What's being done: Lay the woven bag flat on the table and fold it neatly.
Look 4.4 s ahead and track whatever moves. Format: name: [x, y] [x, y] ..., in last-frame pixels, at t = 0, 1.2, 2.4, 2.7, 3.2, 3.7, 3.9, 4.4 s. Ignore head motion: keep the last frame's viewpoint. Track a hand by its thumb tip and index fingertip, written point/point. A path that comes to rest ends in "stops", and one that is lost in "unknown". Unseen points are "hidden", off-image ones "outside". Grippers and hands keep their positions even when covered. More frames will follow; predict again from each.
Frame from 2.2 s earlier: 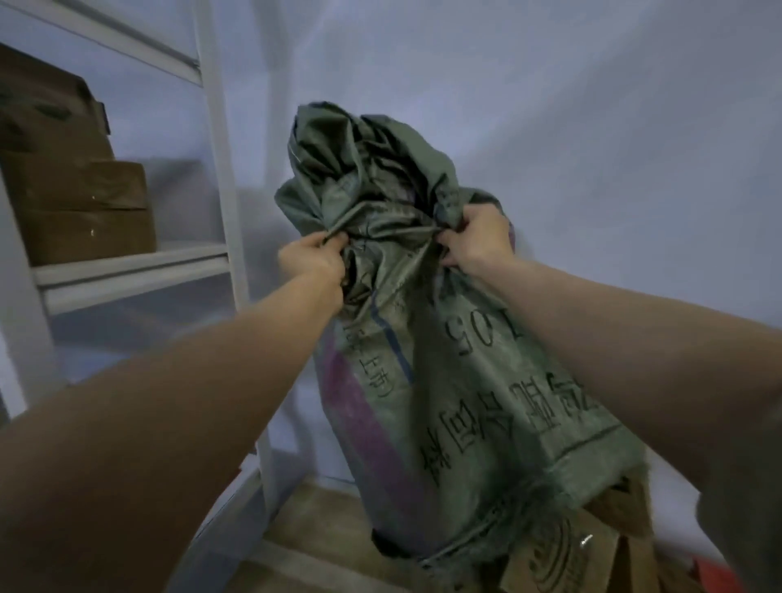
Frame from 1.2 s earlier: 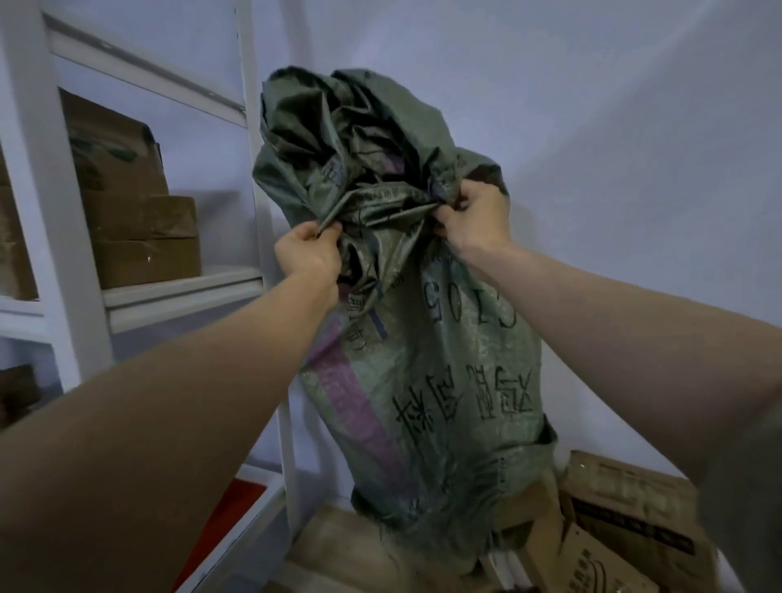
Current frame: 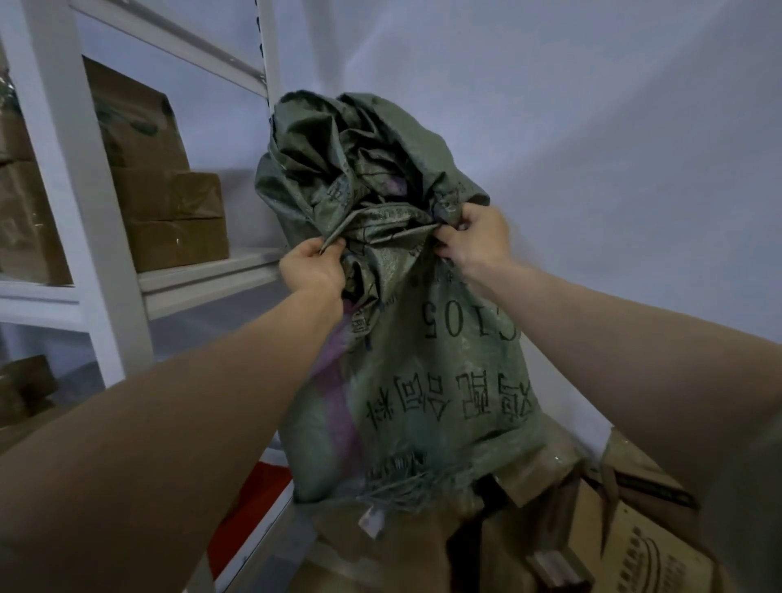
green woven bag: [403, 312] [384, 283] hidden hidden hidden hidden hidden hidden
right hand: [432, 231]/[441, 234] [436, 205]/[442, 211] unknown

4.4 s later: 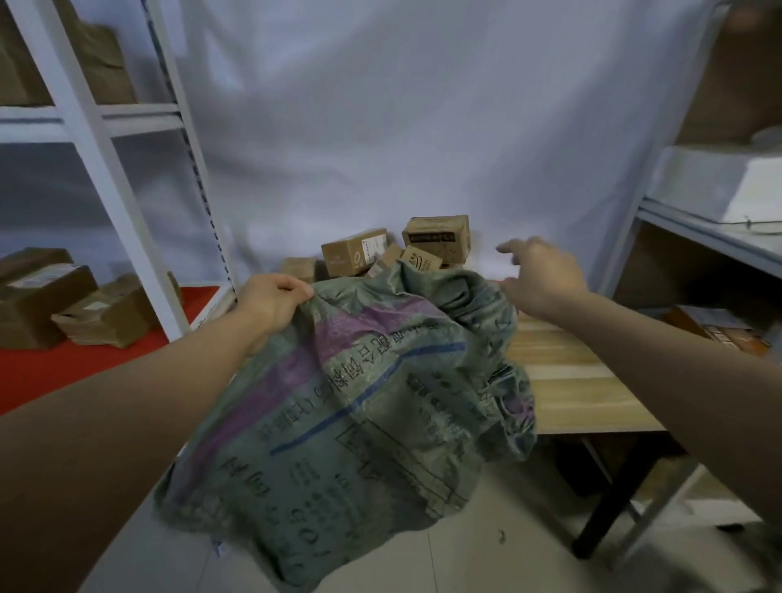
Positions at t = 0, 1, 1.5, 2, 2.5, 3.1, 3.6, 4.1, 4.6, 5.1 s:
green woven bag: [354, 410] [303, 472] [427, 447] [497, 411] [481, 408] [485, 374] [447, 374] [398, 313] [453, 246] [457, 300]
left hand: [311, 288]/[311, 292] [236, 323]/[236, 326] [438, 328]/[427, 288] [475, 313]/[475, 304] [432, 234]/[427, 228] [398, 380]/[394, 353] [345, 300]/[340, 304] [287, 148]/[274, 154] [408, 112]/[400, 107] [463, 245]/[458, 227]
right hand: [504, 273]/[501, 243] [410, 286]/[407, 298] [435, 249]/[440, 263] [453, 239]/[450, 249] [460, 264]/[462, 265] [513, 177]/[511, 182] [575, 249]/[577, 262] [530, 197]/[527, 212] [573, 192]/[572, 202] [521, 245]/[535, 235]

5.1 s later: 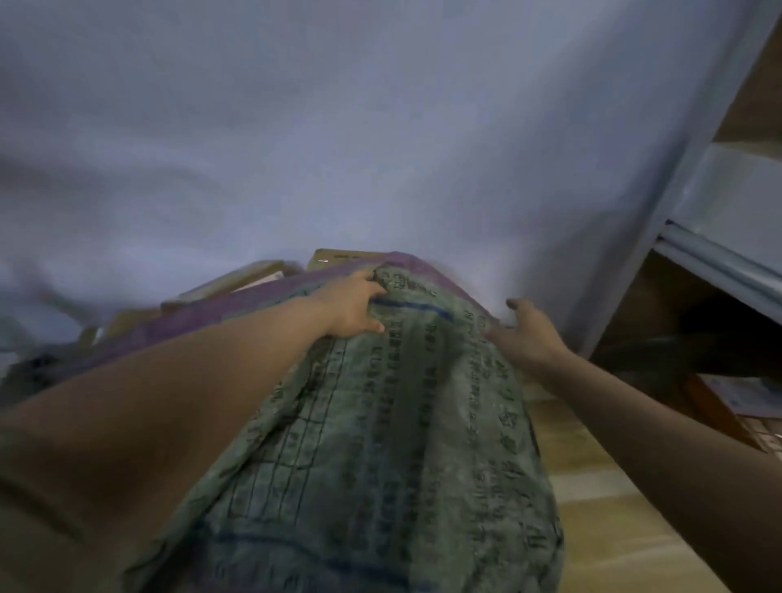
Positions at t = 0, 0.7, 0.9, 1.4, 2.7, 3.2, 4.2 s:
green woven bag: [379, 428] [330, 447] [306, 463] [230, 457] [222, 486] [247, 487] [321, 468]
left hand: [389, 324]/[384, 283] [135, 527]/[93, 510] outside outside outside outside outside
right hand: [489, 329]/[511, 303] [305, 490]/[314, 427] [275, 516]/[283, 449] [100, 565]/[85, 508] outside/[212, 564] outside outside

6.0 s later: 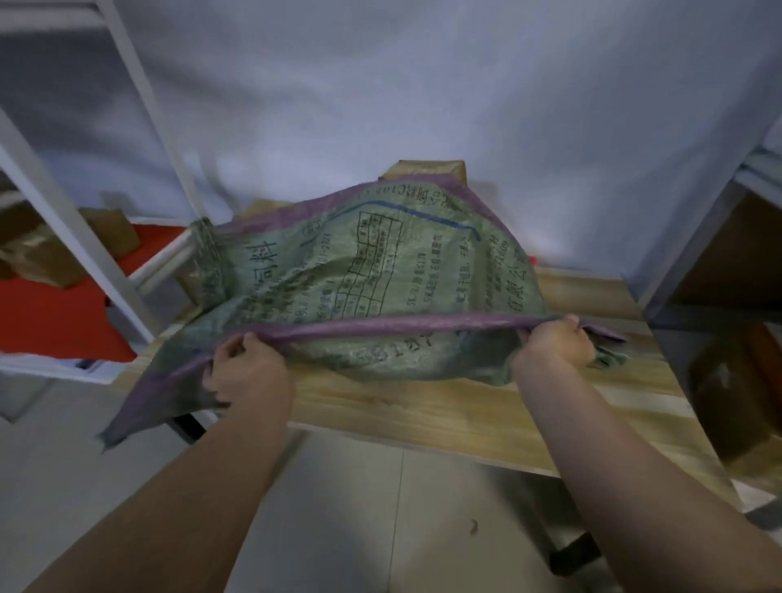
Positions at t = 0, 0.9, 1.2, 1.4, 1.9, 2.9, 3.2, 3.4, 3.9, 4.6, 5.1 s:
green woven bag: [367, 287] [385, 239] [373, 246] [356, 229] [355, 224] [327, 209] [330, 213] [333, 219] [349, 212] [405, 232] [418, 244]
left hand: [247, 334]/[244, 336] [337, 191]/[339, 195] [338, 198]/[337, 205] [314, 195]/[313, 199] [211, 265]/[205, 295] [189, 172]/[188, 197] [196, 170]/[190, 184] [198, 185]/[191, 198] [246, 124]/[246, 121] [372, 266]/[381, 239] [402, 262]/[412, 207]
right hand: [566, 314]/[557, 310] [468, 180]/[491, 196] [343, 184]/[368, 156] [341, 240]/[347, 196] [352, 226]/[343, 195] [313, 233]/[333, 195] [323, 247]/[331, 208] [334, 247]/[334, 210] [341, 245]/[342, 210] [464, 287]/[454, 296] [516, 310]/[488, 327]

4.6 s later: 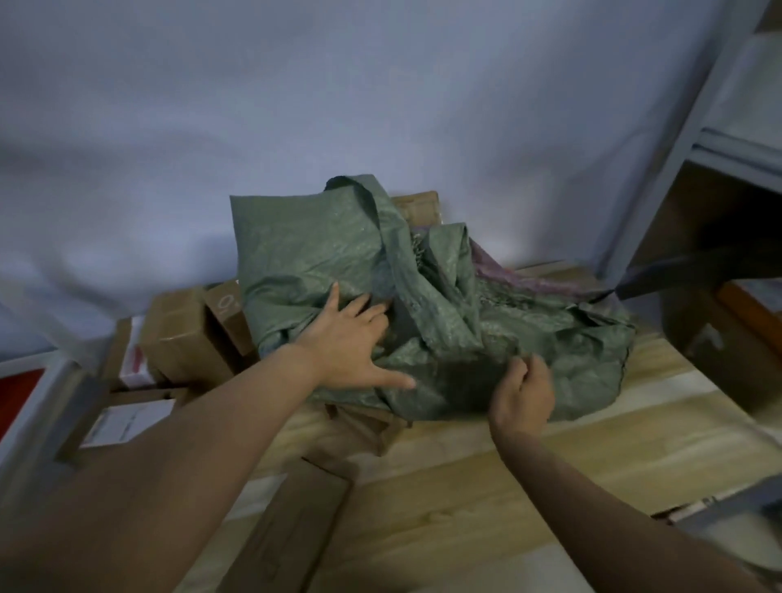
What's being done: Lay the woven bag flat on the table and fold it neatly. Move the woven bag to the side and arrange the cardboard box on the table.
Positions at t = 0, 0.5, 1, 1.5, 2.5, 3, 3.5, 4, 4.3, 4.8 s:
green woven bag: [422, 306] [410, 312] [371, 264] [376, 273] [381, 292] [388, 236] [484, 183] [564, 252] [568, 279] [562, 298]
left hand: [413, 376]/[385, 319] [425, 344]/[418, 270] [423, 350]/[421, 302] [331, 253]/[258, 223] [310, 300]/[271, 284] [318, 224]/[294, 212] [427, 173]/[397, 171] [589, 192]/[544, 181] [579, 245]/[560, 218] [552, 275]/[549, 260]
right hand: [522, 356]/[510, 369] [577, 359]/[536, 380] [429, 249]/[416, 217] [377, 353]/[343, 345] [387, 308]/[388, 257] [382, 237]/[416, 193] [438, 274]/[480, 174] [621, 238]/[625, 221] [639, 267]/[664, 279] [600, 306]/[608, 285]

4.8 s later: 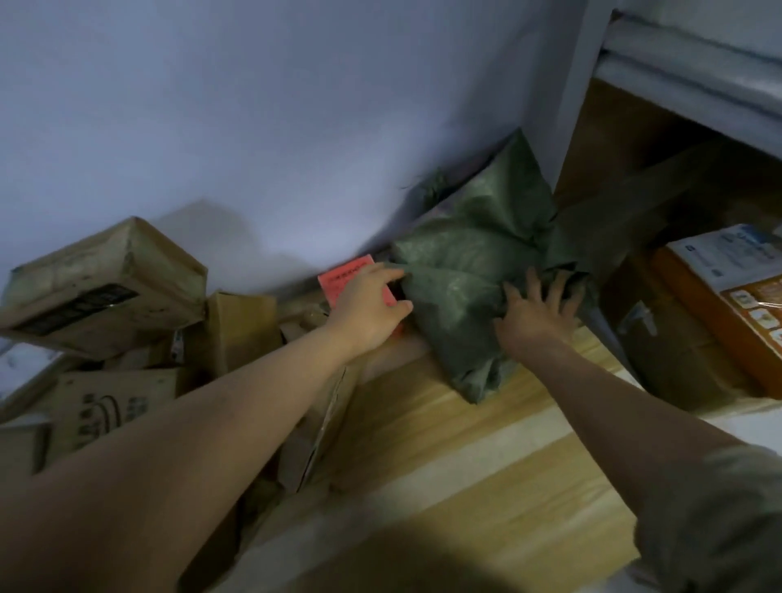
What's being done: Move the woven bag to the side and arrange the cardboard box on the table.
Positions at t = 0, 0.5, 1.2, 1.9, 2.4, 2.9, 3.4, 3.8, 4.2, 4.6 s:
green woven bag: [483, 263] [485, 247] stops
cardboard box with black printed stripe: [104, 293] [104, 293] [104, 293] [104, 293] [104, 293] [108, 298] [161, 278] [287, 252] stops
flat cardboard box with curved logo: [110, 413] [110, 413] [109, 451] [62, 490] [20, 501] outside outside stops
square cardboard box with QR label: hidden hidden hidden hidden [52, 518] outside outside stops
taped tan box with side label: hidden [38, 425] [38, 425] [38, 425] [38, 425] [38, 425] [20, 497] outside [88, 464] [88, 464]
small cardboard box with white patch: hidden hidden hidden outside outside outside [83, 415] [139, 320] [170, 336] [170, 336]
glossy taped cardboard box: [242, 333] [242, 333] [242, 333] [242, 333] [186, 397] [104, 468] [141, 430] [221, 522] stops
long taped cardboard box: hidden hidden [113, 496] [113, 496] [113, 496] [113, 496] [175, 423] [205, 388] [219, 415] [219, 415]
small plain taped cardboard box: hidden hidden hidden [133, 571] [133, 571] [133, 571] [133, 571] [133, 571] [133, 571] [120, 541]
left hand: [407, 305]/[407, 275] [154, 319]/[155, 270] [71, 525]/[40, 448] [66, 590]/[11, 472] [28, 588]/outside outside [53, 501]/[1, 438] outside [9, 551]/outside outside
right hand: [495, 313]/[508, 276] [183, 358]/[174, 275] [115, 451]/[133, 356] [56, 484]/[79, 394] [203, 476]/[197, 410] [105, 434]/[95, 380] [134, 409]/[121, 364] [191, 369]/[193, 323] outside/[51, 569] outside/[86, 563]

